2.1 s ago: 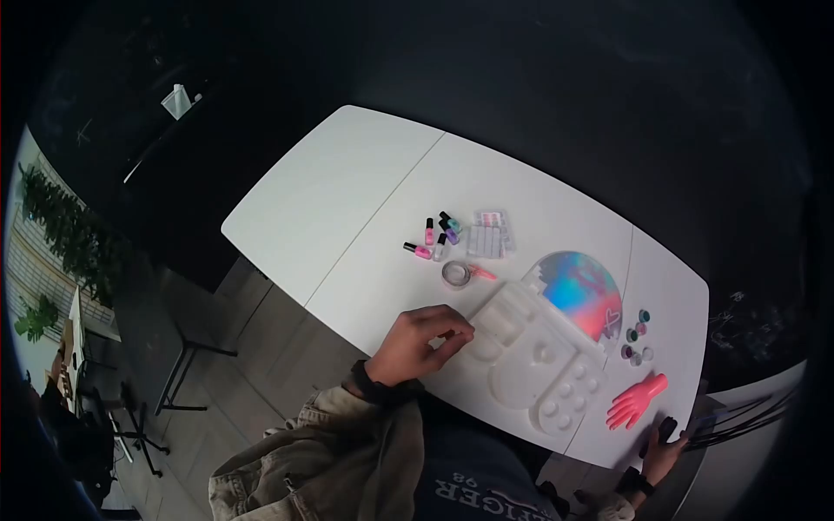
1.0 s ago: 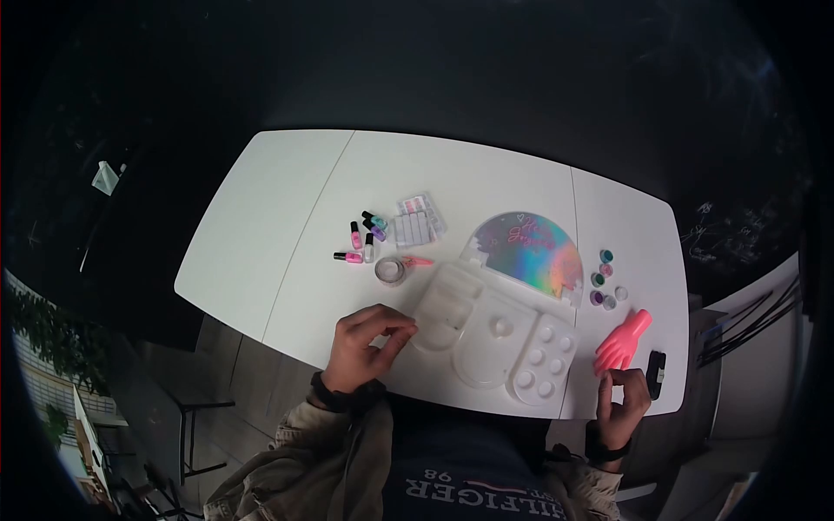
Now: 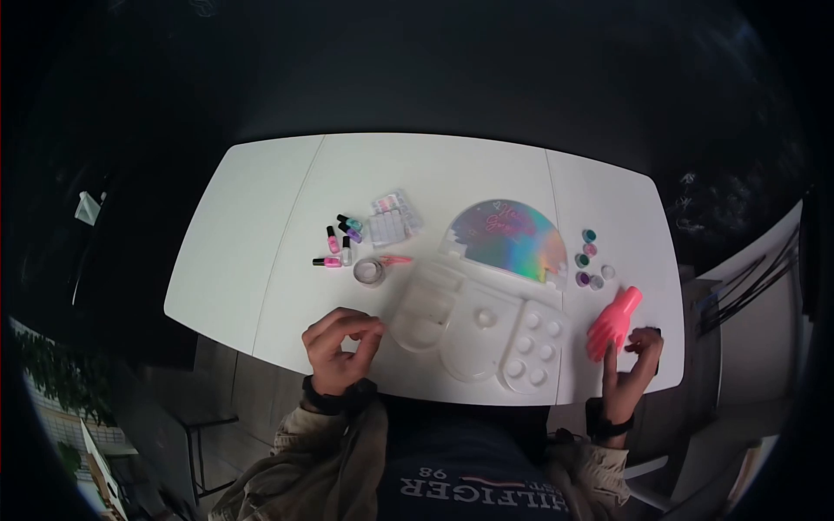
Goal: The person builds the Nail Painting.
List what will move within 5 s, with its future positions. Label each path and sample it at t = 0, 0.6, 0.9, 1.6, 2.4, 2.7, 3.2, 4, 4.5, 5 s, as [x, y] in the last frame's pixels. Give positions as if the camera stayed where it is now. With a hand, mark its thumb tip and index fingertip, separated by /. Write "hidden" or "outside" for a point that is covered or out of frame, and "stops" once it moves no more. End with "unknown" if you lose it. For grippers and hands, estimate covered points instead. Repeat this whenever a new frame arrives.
pink practice hand: [612, 322] [615, 315] [619, 314] [530, 324] [486, 312] [495, 311] [483, 315] [481, 314] [482, 314] [475, 335]
left hand: [380, 325]/[376, 322] [380, 318]/[372, 317] [387, 315]/[381, 313] [459, 334]/[463, 320] [452, 329]/[469, 303] [449, 328]/[470, 309] [456, 324]/[468, 300] [454, 323]/[466, 303] [453, 322]/[464, 301] [434, 332]/[446, 314]
right hand: [613, 345]/[633, 329] [589, 332]/[624, 312] [597, 334]/[628, 312] [534, 348]/[542, 290] [464, 345]/[496, 298] [470, 336]/[504, 297] [471, 339]/[493, 299] [463, 343]/[481, 311] [464, 341]/[484, 308] [499, 336]/[511, 304]

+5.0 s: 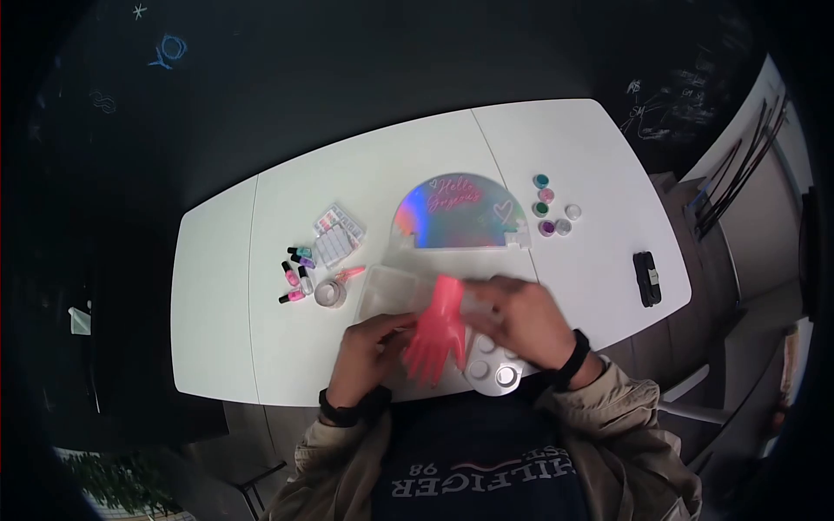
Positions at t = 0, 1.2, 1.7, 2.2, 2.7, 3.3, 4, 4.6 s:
holographic semicircular panel: [460, 212] [463, 172] [401, 239] [438, 296] [502, 218] [449, 248] [442, 270] [439, 275]
left hand: [406, 335]/[411, 314] [285, 304]/[297, 290] [299, 284]/[305, 247] [331, 305]/[320, 265] [335, 304]/[326, 284] [365, 326]/[354, 302] [367, 323]/[358, 300] [406, 277]/[403, 231]
right hand: [467, 322]/[469, 286] [532, 225]/[529, 208] [509, 280]/[495, 258] [505, 314]/[508, 282] [556, 256]/[569, 237] [493, 261]/[505, 243] [480, 293]/[494, 277] [481, 296]/[494, 289]

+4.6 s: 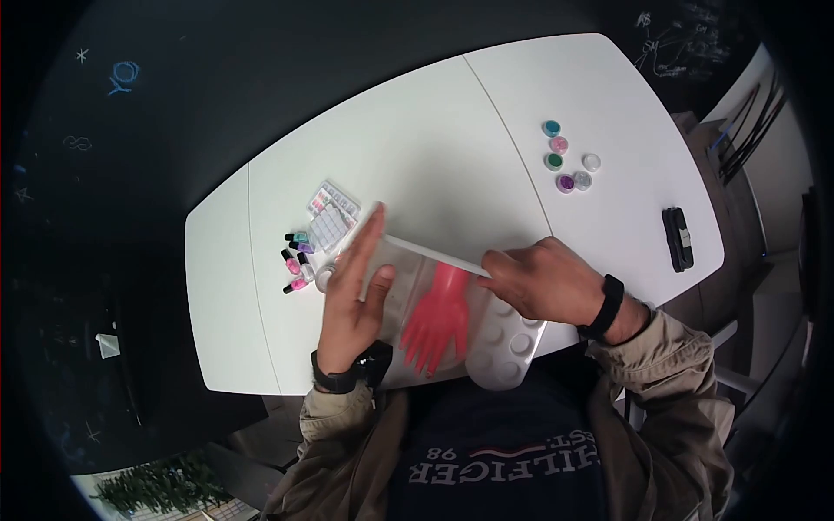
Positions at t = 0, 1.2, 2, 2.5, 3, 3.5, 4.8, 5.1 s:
holographic semicircular panel: [438, 255] [434, 196] [429, 187] stops
white compartment tray: [448, 317] [447, 274] [447, 263] stops
purple glitter pot: [564, 184] hidden [566, 184] [514, 214] [494, 220] stops
green glitter pot: [554, 162] [554, 162] [554, 162] [554, 162] [554, 162] [558, 168] [506, 247] [503, 248]
left hand: [394, 267]/[384, 216] [390, 332]/[379, 302] [333, 315]/[324, 304] [346, 316]/[344, 311] [370, 321]/[371, 315] [374, 322]/[375, 319] [382, 323]/[384, 317] [383, 322]/[387, 319]
right hand: [483, 281]/[499, 272] [494, 195]/[499, 175] [571, 198]/[570, 191] [516, 230]/[518, 219] [495, 227]/[499, 221] [553, 182]/[551, 167] [505, 260]/[504, 249] [504, 260]/[504, 251]

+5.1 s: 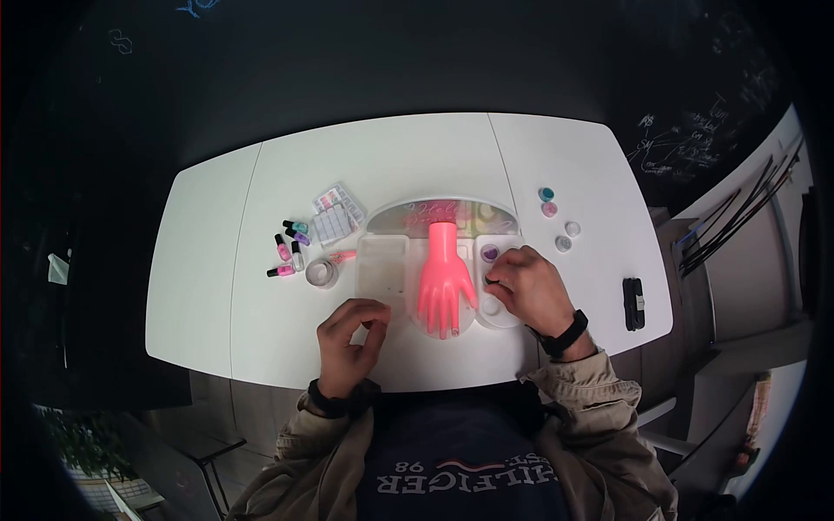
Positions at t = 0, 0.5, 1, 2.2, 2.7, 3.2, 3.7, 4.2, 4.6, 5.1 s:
pink glitter pot: [549, 208] [549, 208] hidden [514, 256] stops
teal glitter pot: [546, 194] [546, 194] [546, 194] [546, 194] [546, 194] [533, 240] [523, 270] [516, 280] stops
silver glitter pot: [563, 242] [563, 242] [563, 242] [563, 242] [563, 242] [563, 242] [563, 242] [563, 242] [563, 242] [569, 258]
right hand: [493, 289]/[495, 280] [539, 230]/[547, 223] [545, 204]/[551, 187] [510, 262]/[519, 253] [532, 242]/[531, 232] [541, 228]/[540, 221] [525, 280]/[528, 266] [517, 288]/[523, 279] [561, 250]/[567, 234] [562, 258]/[567, 246]

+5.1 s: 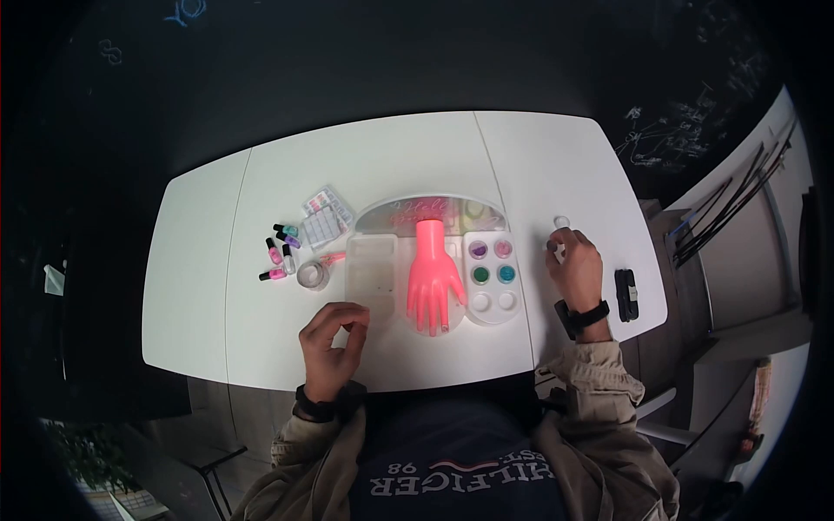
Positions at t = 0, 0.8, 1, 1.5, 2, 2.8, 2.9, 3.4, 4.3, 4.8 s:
silver glitter pot: [558, 251] [489, 297] [486, 299] stops
white glitter pot: [562, 221] [562, 221] [562, 221] [562, 221] [562, 221] [562, 221] [562, 221] [562, 235] [510, 302] [508, 301]
right hand: [552, 251]/[556, 240] [494, 309]/[498, 277] [491, 310]/[496, 278] [487, 313]/[492, 283] [489, 310]/[488, 306] [532, 267]/[539, 256] [551, 253]/[562, 227] [557, 246]/[562, 232] [512, 312]/[517, 298] [506, 312]/[513, 303]

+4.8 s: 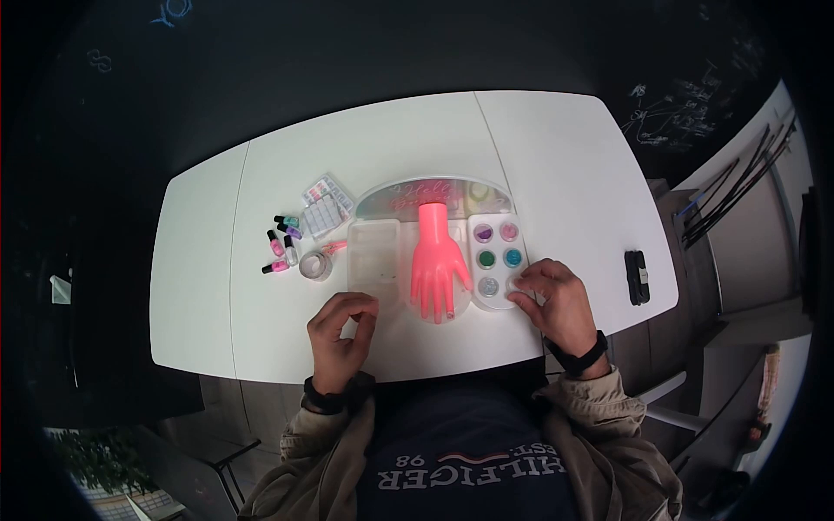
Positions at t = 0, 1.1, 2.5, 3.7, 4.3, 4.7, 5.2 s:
round clear jar: [315, 264] [313, 264] [385, 266] [379, 270] stops
left hand: [368, 311]/[374, 304] [328, 270]/[302, 248] [390, 288]/[385, 254] [329, 262]/[326, 254] [331, 254]/[319, 241] [305, 262]/[299, 257] [356, 269]/[342, 266]
right hand: [514, 296]/[521, 287] [555, 291]/[559, 293] [548, 290]/[552, 290] stops

